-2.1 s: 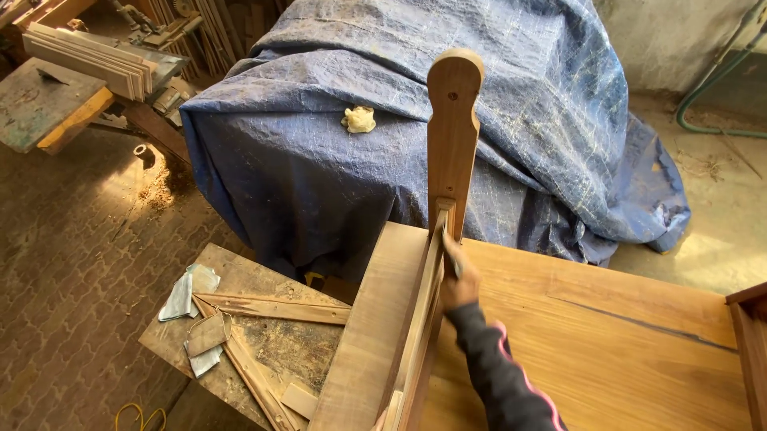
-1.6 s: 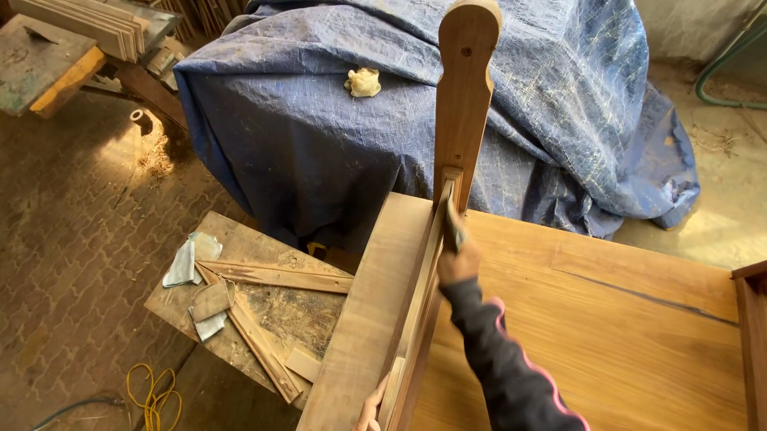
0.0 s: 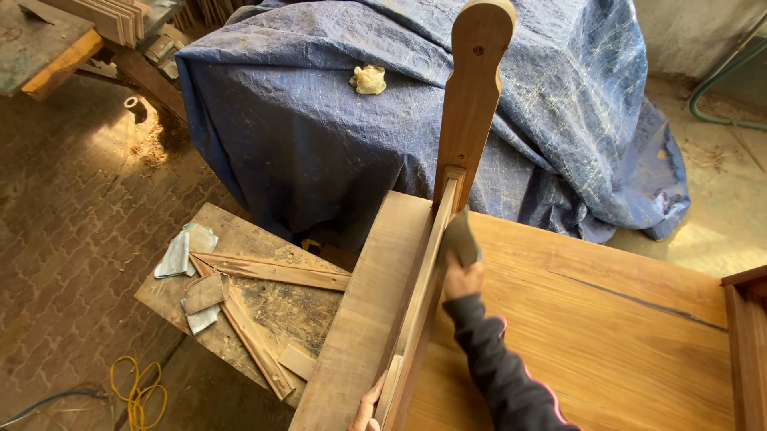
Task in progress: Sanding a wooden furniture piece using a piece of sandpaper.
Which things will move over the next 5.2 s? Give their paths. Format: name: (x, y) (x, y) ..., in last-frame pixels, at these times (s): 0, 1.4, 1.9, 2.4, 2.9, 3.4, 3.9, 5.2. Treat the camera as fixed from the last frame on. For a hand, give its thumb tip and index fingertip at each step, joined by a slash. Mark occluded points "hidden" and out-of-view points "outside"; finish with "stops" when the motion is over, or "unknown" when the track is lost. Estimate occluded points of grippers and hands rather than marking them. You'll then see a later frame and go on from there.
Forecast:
folded grey sandpaper: (460, 239) (443, 306) (437, 315) (449, 280) (413, 359) (411, 355) (414, 341) (414, 365)
left hand: (388, 430)/(388, 395) (373, 413)/(379, 372) (381, 383)/(387, 366) (369, 383)/(380, 368) (367, 394)/(382, 352) (362, 384)/(387, 346) (364, 384)/(388, 348) (362, 372)/(393, 341)
right hand: (450, 250)/(454, 233) (432, 314)/(436, 299) (428, 325)/(426, 314) (440, 289)/(445, 270) (412, 376)/(404, 347) (409, 376)/(404, 346) (407, 377)/(398, 343) (419, 375)/(406, 360)

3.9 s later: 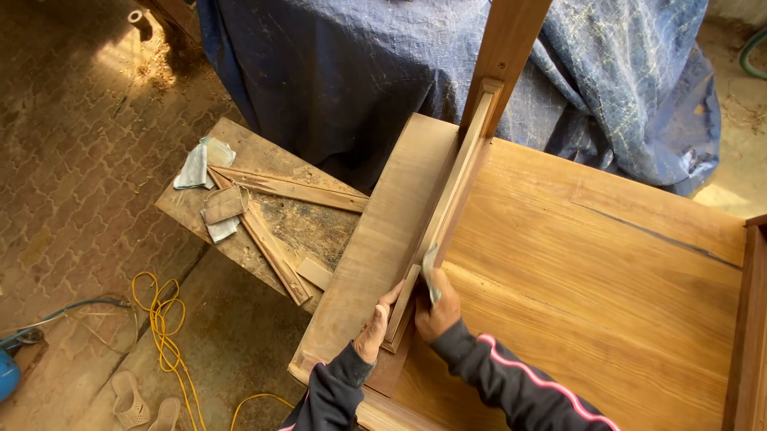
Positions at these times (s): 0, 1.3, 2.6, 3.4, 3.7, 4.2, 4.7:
folded grey sandpaper: (430, 274) (428, 298) (407, 338) (403, 330) (423, 289) (424, 283) (402, 336)
left hand: (380, 309)/(403, 283) (379, 300)/(408, 278) (369, 299)/(409, 277) (366, 298)/(404, 274) (373, 299)/(406, 275) (370, 302)/(401, 279) (365, 296)/(407, 274)
right hand: (421, 306)/(415, 275) (432, 307)/(420, 293) (424, 306)/(413, 301) (412, 320)/(406, 314) (422, 291)/(418, 281) (427, 272)/(428, 258) (400, 338)/(397, 324)

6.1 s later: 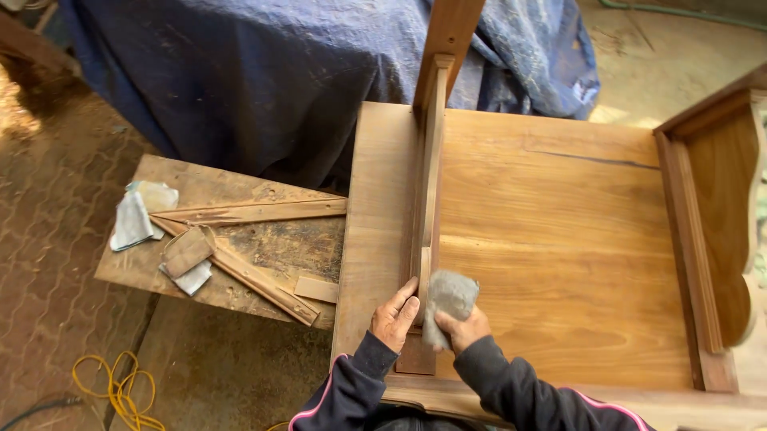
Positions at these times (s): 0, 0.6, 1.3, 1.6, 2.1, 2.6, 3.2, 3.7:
folded grey sandpaper: (449, 304) (440, 312) (473, 297) (445, 283) (444, 267) (451, 287) (457, 300) (460, 284)
left hand: (416, 301)/(415, 279) (400, 302)/(407, 283) (386, 292)/(404, 283) (381, 285)/(403, 279) (388, 284)/(406, 277) (397, 291)/(416, 278) (408, 291)/(422, 281) (394, 289)/(407, 280)
right hand: (440, 315)/(442, 298) (431, 314)/(433, 295) (474, 320)/(460, 284) (445, 283)/(438, 277) (433, 289)/(431, 271) (443, 295)/(443, 282) (446, 311)/(445, 296) (483, 306)/(461, 276)

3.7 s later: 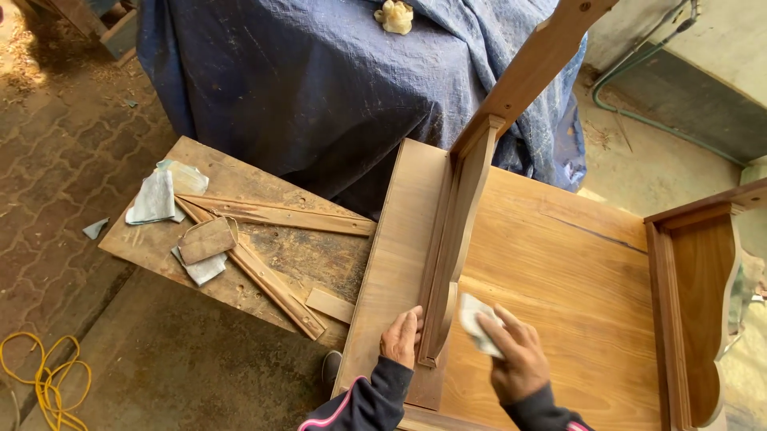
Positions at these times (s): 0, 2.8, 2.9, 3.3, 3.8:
folded grey sandpaper: (479, 323) (449, 219) (453, 204) (427, 316) (424, 377)
right hand: (497, 349)/(483, 316) (463, 249)/(451, 231) (462, 232)/(454, 214) (444, 334)/(427, 304) (447, 388)/(419, 364)

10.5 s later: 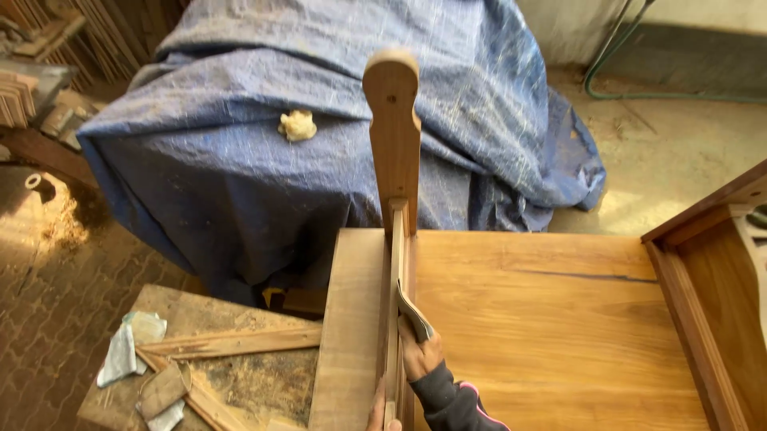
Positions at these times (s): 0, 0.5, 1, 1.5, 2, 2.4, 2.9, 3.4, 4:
folded grey sandpaper: (412, 314) (416, 247) (418, 233) (410, 320) (399, 395) outside outside (361, 404) (350, 407)
right hand: (403, 321)/(405, 301) (408, 253)/(406, 241) (408, 240)/(407, 225) (399, 326)/(402, 306) (394, 410)/(392, 382) outside/(398, 398) outside (374, 429)/(362, 403) outside

